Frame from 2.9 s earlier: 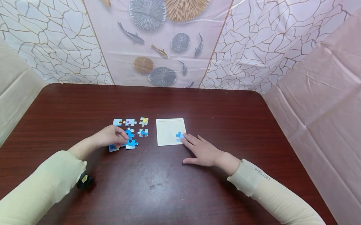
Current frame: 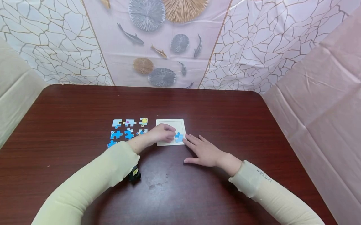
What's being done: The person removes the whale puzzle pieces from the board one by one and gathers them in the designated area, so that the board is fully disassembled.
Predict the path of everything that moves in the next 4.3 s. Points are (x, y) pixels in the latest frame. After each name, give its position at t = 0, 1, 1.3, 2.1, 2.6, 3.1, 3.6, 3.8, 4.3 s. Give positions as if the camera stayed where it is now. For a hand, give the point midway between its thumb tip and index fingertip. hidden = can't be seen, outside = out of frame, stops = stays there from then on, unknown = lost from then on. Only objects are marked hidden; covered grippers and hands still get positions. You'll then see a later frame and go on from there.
light blue corner puzzle piece: (179, 137) (179, 135) (175, 134) (167, 134) (160, 133) (153, 134) (150, 135) (147, 137) (145, 141)
left hand: (179, 132) (181, 131) (178, 130) (170, 129) (163, 129) (157, 128) (152, 130) (150, 132) (148, 135)

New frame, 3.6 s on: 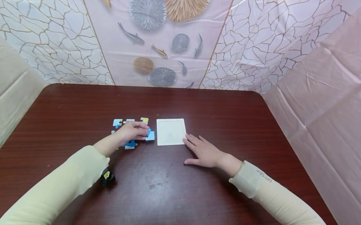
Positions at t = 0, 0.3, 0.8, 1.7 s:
light blue corner puzzle piece: (150, 135) (148, 137) (145, 140) (144, 143)
left hand: (153, 130) (151, 131) (148, 135) (146, 137)

